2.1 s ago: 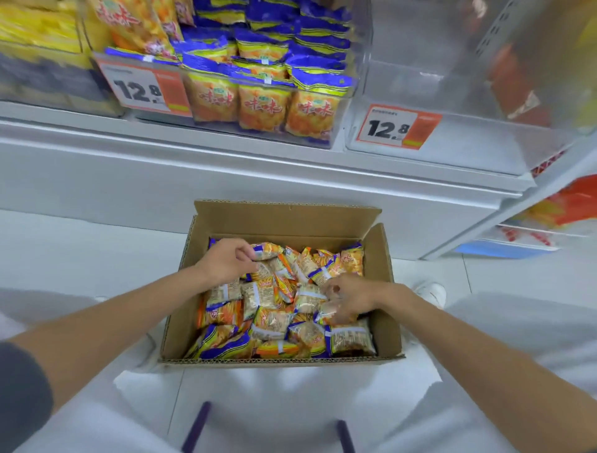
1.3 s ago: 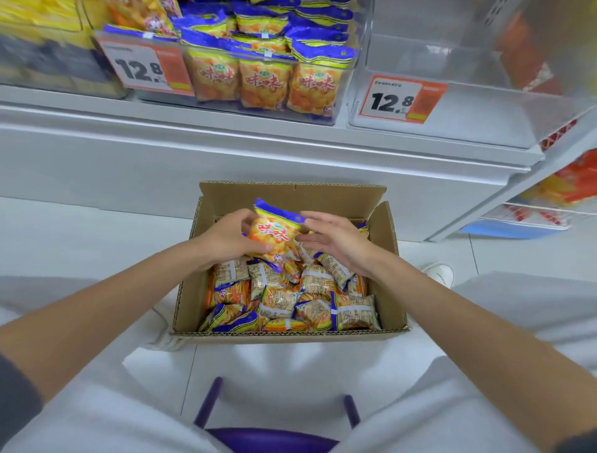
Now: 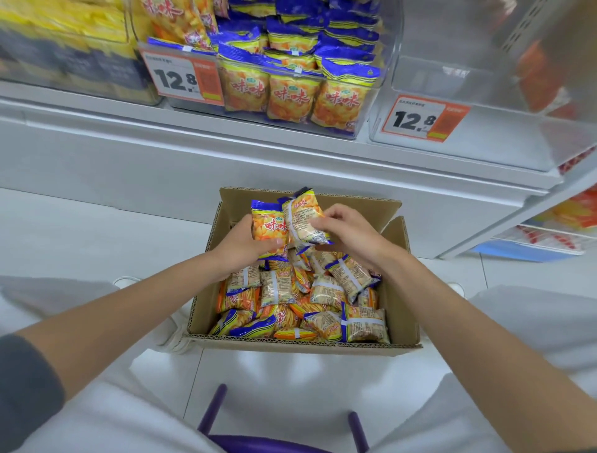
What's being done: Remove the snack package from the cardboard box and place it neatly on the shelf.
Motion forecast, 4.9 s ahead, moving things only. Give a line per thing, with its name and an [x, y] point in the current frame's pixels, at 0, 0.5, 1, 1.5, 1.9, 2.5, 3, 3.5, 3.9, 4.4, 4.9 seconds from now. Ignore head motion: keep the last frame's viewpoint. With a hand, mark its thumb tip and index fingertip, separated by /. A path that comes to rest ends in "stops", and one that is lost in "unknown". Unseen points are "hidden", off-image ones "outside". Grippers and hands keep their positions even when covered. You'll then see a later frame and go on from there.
yellow and blue snack packet: [269, 227] [268, 211] hidden hidden hidden hidden hidden hidden hidden hidden hidden
yellow and blue snack packet: [304, 219] [289, 206] [296, 116] outside outside stops
left hand: [287, 239]/[273, 223] [292, 202]/[295, 201] [287, 91]/[294, 112] outside outside outside outside outside [170, 15]/outside [174, 1]/outside [176, 19]/outside
right hand: [305, 222]/[315, 226] [294, 203]/[302, 191] [285, 110]/[300, 96] outside outside outside outside outside outside outside outside

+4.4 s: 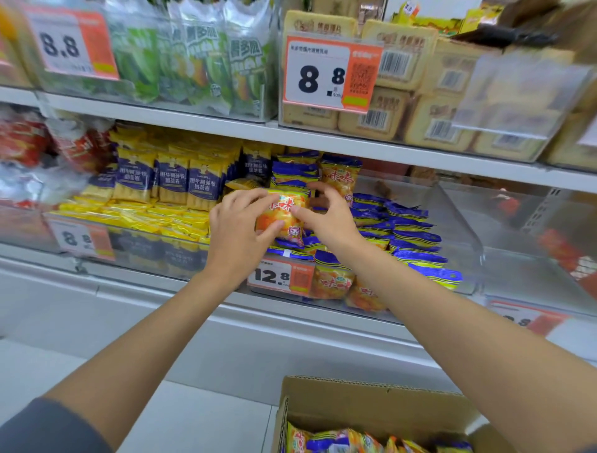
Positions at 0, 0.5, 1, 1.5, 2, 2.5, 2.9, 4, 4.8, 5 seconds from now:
yellow and blue snack packet: outside outside outside outside outside outside outside [376, 394] hidden hidden
yellow and blue snack packet: [339, 445] [339, 445] [339, 445] [339, 445] [339, 445] [339, 445] outside [412, 369] [339, 195] [336, 198]
left hand: [282, 219]/[278, 194] [283, 233]/[279, 202] [351, 417]/[342, 406] [310, 448]/[310, 438] outside/[350, 443] outside outside/[328, 445] [423, 349]/[382, 344] [297, 211]/[291, 196] [297, 211]/[291, 196]
right hand: [292, 207]/[304, 186] [305, 216]/[316, 188] [396, 412]/[394, 415] outside/[309, 438] [354, 428]/outside outside/[341, 415] outside/[372, 436] [417, 397]/[385, 353] [330, 207]/[337, 192] [328, 213]/[334, 191]

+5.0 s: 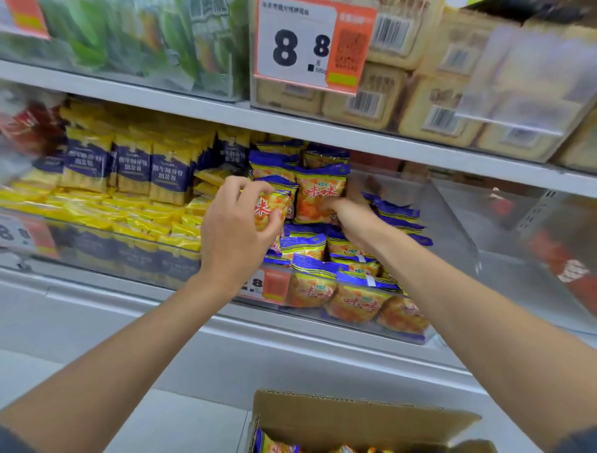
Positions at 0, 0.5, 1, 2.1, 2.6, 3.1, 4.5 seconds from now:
yellow and blue snack packet: hidden hidden hidden hidden hidden outside [328, 446]
yellow and blue snack packet: outside outside outside outside outside outside [401, 438]
left hand: [274, 208]/[267, 191] [275, 209]/[267, 193] [273, 209]/[267, 194] [317, 393]/[312, 390] outside outside outside/[333, 436]
right hand: [311, 211]/[319, 186] [321, 191]/[345, 182] [321, 192]/[341, 181] [378, 375]/[367, 366] outside outside outside/[399, 419]

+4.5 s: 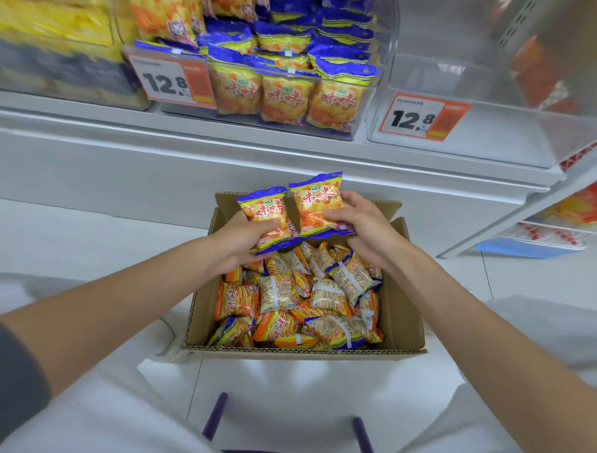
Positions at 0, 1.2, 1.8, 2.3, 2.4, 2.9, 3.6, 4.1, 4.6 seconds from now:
yellow and blue snack packet: [319, 205] [230, 1] [222, 11] [220, 19] stops
yellow and blue snack packet: [354, 277] [354, 277] [354, 277] [354, 277] [346, 277] [322, 254] [287, 260] [273, 263] [283, 241]
yellow and blue snack packet: hidden hidden hidden hidden hidden hidden [324, 291] [329, 259] [321, 229]
left hand: [281, 222]/[275, 216] [177, 2]/outside [182, 16]/outside [283, 244]/[278, 238] [282, 254]/[276, 248] [299, 283]/[297, 229] [292, 271]/[272, 252] [275, 269]/[258, 254] [294, 232]/[292, 229]
right hand: [321, 217]/[323, 198] [217, 20]/[236, 3] [234, 6]/outside [343, 257]/[338, 241] [347, 271]/[347, 246] [330, 248]/[330, 238] [315, 303]/[316, 272] [336, 253]/[326, 247] [335, 224]/[319, 208]

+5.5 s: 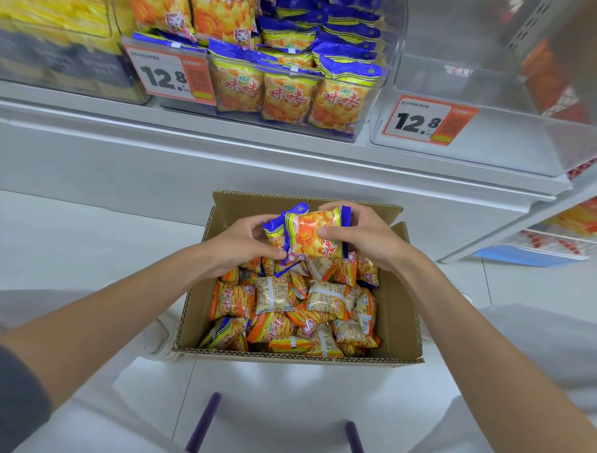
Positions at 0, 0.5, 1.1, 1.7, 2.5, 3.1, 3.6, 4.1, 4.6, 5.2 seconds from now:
yellow and blue snack packet: [278, 232] [276, 218] hidden hidden hidden hidden hidden hidden hidden hidden
yellow and blue snack packet: [315, 234] [303, 226] [303, 100] outside outside outside outside outside stops
yellow and blue snack packet: [243, 249] [243, 249] [243, 249] [243, 249] [243, 249] [243, 249] [243, 249] [243, 249] [239, 251] [256, 228]
left hand: [286, 256]/[288, 224] [307, 238]/[301, 212] [307, 89]/[289, 99] outside outside outside outside [252, 204]/[252, 200] [221, 239]/[219, 233] [258, 214]/[256, 207]
right hand: [318, 234]/[316, 213] [310, 202]/[315, 181] [278, 129]/[297, 100] outside outside outside outside [310, 221]/[301, 213] [250, 265]/[252, 236] [247, 234]/[251, 219]

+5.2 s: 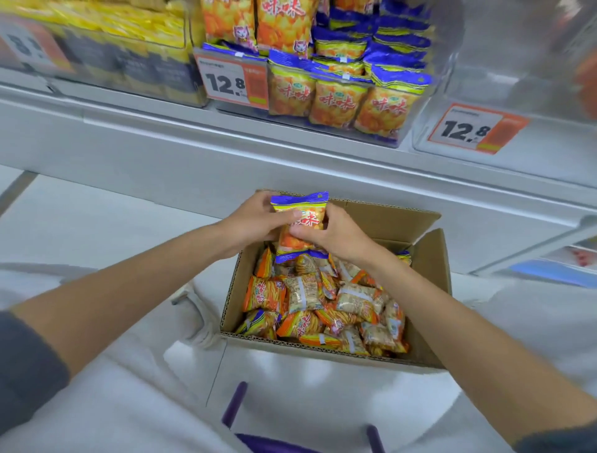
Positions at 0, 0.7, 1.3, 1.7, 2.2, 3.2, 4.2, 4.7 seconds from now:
yellow and blue snack packet: [299, 225] [259, 232] [312, 214] [306, 215] [300, 227] hidden hidden hidden
yellow and blue snack packet: [258, 323] [256, 319] [349, 234] [334, 230] [329, 239] [318, 203] hidden hidden
yellow and blue snack packet: [399, 275] [399, 275] [399, 275] [399, 275] [384, 253] [348, 198] [352, 134] [398, 27]
left hand: [302, 212]/[299, 206] [264, 219]/[260, 214] [328, 200]/[319, 209] [342, 228]/[330, 216] [336, 240]/[323, 227] [340, 194]/[342, 205] [318, 39]/[373, 90] outside
right hand: [290, 231]/[294, 217] [263, 322]/[255, 310] [363, 230]/[355, 222] [371, 226]/[367, 218] [385, 278]/[393, 247] [374, 175]/[364, 155] [330, 121]/[326, 104] [373, 1]/outside

